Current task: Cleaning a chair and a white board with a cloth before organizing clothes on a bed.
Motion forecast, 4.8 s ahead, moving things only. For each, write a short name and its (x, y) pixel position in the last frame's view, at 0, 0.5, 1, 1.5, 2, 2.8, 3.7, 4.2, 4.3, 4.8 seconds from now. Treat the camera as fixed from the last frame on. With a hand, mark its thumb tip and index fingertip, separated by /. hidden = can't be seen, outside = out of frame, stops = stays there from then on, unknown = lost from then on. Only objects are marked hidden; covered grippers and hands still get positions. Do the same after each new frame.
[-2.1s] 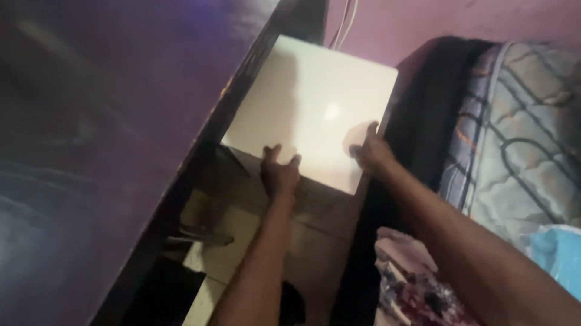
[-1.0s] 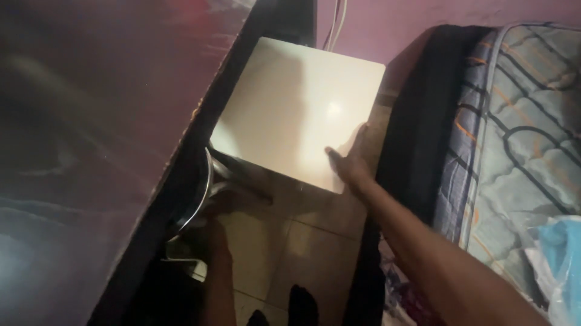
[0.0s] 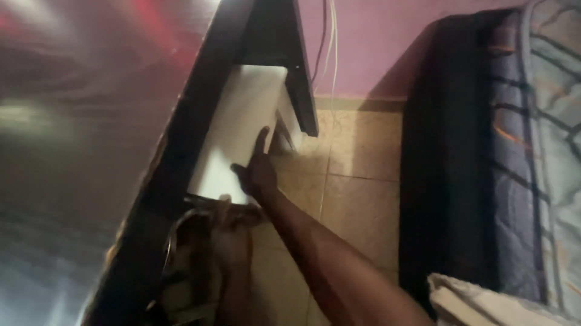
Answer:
white stool: (243, 134) (242, 132) (221, 167) (221, 167) (221, 167) hidden hidden hidden hidden hidden
left hand: (222, 212)/(224, 204) (238, 205)/(238, 192) (252, 242)/(230, 202) outside unknown
right hand: (233, 167)/(272, 128) (242, 181)/(270, 141) (268, 228)/(278, 173) outside unknown

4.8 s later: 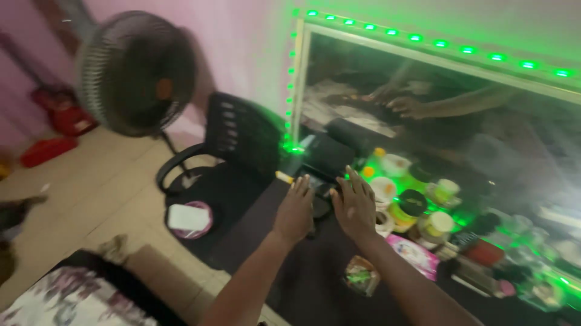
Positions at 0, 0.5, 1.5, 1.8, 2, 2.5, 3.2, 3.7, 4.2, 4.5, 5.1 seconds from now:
left hand: (308, 205)/(311, 190) (162, 223)/(156, 204) outside outside outside outside outside outside outside outside outside
right hand: (331, 193)/(339, 178) (193, 202)/(197, 182) outside outside outside outside outside outside outside outside outside

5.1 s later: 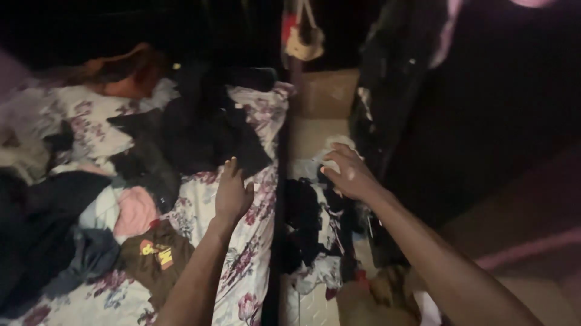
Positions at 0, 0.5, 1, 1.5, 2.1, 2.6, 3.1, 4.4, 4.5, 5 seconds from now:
black jacket on a hanger: (209, 131) (209, 131) (209, 131) (209, 131) (209, 131) (234, 141) (231, 145) (237, 245) (240, 248) (232, 255)
left hand: (250, 185)/(244, 168) (239, 148)/(229, 138) (216, 123)/(203, 113) (219, 115)/(210, 106) (228, 90)/(225, 88) (229, 82)/(222, 76) (221, 111)/(214, 109) (208, 240)/(209, 245) (210, 250)/(211, 257) (234, 248)/(236, 252)
right hand: (325, 172)/(326, 159) (284, 112)/(282, 101) (268, 94)/(265, 88) (261, 91)/(259, 84) (254, 87)/(253, 84) (242, 98)/(242, 94) (234, 102)/(237, 106) (206, 202)/(207, 208) (206, 204)/(207, 209) (240, 215)/(240, 217)

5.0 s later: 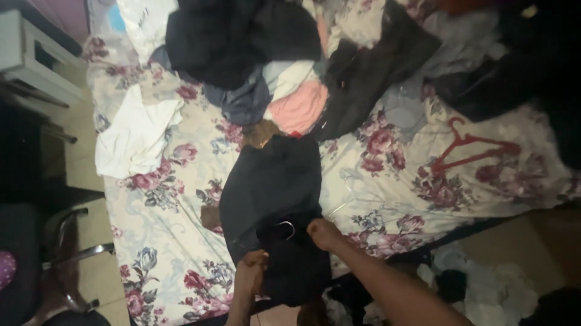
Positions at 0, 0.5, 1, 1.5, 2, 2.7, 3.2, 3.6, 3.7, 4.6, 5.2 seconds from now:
black jacket on a hanger: (275, 216) (278, 212) (272, 220) (275, 234) (291, 252) (257, 283) (285, 321) outside (286, 323) (241, 305) (263, 314)
dark blue phone-like slab: hidden hidden (333, 222) (357, 193) (375, 223) hidden hidden hidden hidden hidden hidden
left hand: (265, 256)/(265, 256) (273, 247)/(271, 243) (298, 237)/(298, 235) (273, 241)/(267, 244) (252, 267)/(247, 254) outside outside outside outside outside outside
right hand: (311, 234)/(309, 232) (292, 238)/(300, 231) (340, 232)/(352, 235) (343, 218)/(343, 218) (321, 261)/(325, 244) (342, 237)/(335, 230) outside outside outside outside/(61, 283) outside

